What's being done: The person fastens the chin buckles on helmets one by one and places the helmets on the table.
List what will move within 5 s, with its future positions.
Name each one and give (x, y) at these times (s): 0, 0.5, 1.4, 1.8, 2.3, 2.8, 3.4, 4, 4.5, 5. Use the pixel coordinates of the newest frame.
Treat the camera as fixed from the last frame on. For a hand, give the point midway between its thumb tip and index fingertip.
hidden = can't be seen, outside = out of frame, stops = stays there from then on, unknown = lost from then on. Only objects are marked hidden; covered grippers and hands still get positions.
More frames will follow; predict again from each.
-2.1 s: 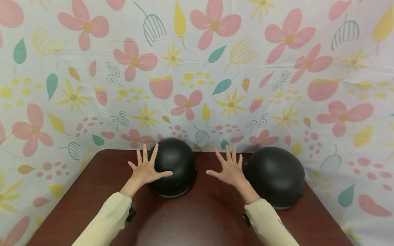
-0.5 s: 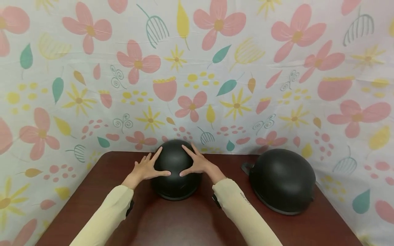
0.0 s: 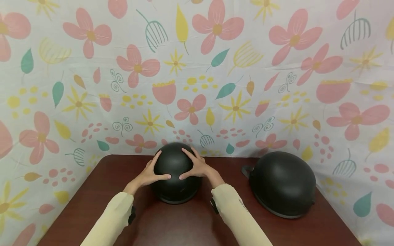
black helmet with chin strap: (175, 172) (176, 173) (176, 174) (176, 174) (176, 173) (175, 172) (173, 166) (174, 166) (176, 165) (177, 164)
right hand: (188, 162) (188, 163) (188, 165) (188, 164) (190, 162) (193, 160) (195, 159) (198, 159) (195, 150) (189, 150)

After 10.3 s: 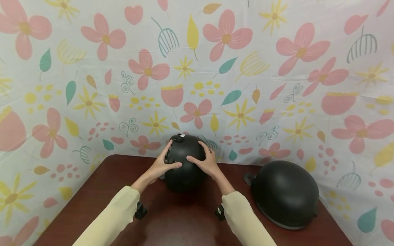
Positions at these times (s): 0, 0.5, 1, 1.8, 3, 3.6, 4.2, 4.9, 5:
black helmet with chin strap: (185, 164) (186, 163) (187, 165) (188, 165) (184, 165) (176, 164) stops
left hand: (183, 151) (186, 152) (190, 153) (192, 155) (195, 167) (197, 174) (198, 179) (197, 184) (197, 185)
right hand: (200, 149) (204, 153) (204, 150) (194, 147) (204, 151) (207, 157) (203, 159) (204, 165) (205, 166)

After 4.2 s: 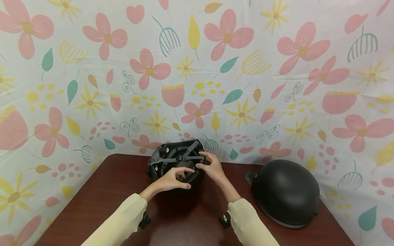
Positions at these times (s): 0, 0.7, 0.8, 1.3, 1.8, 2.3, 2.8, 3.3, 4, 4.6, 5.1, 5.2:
black helmet with chin strap: (177, 164) (177, 164) (177, 164) (179, 166) (181, 167) (182, 167) (184, 169) (186, 169) (185, 169) (182, 169) stops
left hand: (199, 178) (198, 184) (198, 184) (197, 182) (183, 171) (166, 162) (159, 160) (161, 161) (160, 162) (152, 158) stops
right hand: (204, 158) (206, 165) (206, 165) (209, 166) (211, 167) (213, 167) (215, 168) (217, 169) (216, 168) (214, 166) (212, 163) (211, 162)

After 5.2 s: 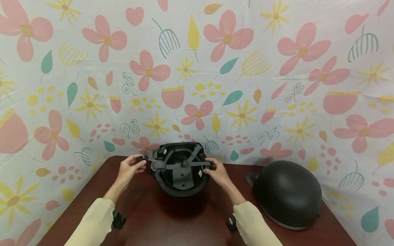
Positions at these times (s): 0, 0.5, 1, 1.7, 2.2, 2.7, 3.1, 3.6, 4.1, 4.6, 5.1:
right hand: (211, 164) (202, 157) (179, 162) (163, 166) (165, 170) (167, 171) (169, 168) (169, 171) (169, 176) (169, 173) (169, 171)

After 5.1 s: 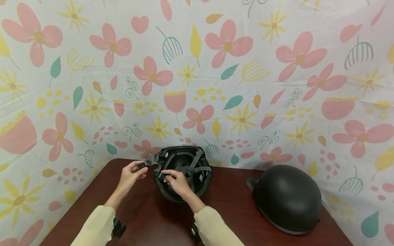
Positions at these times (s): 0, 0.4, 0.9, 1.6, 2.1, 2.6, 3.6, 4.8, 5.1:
left hand: (152, 165) (153, 165) (153, 166) (150, 160) (153, 157) (160, 159) (167, 168) (179, 172) (179, 171)
right hand: (170, 174) (169, 175) (165, 179) (168, 178) (172, 171) (175, 166) (176, 166) (181, 171) (180, 170)

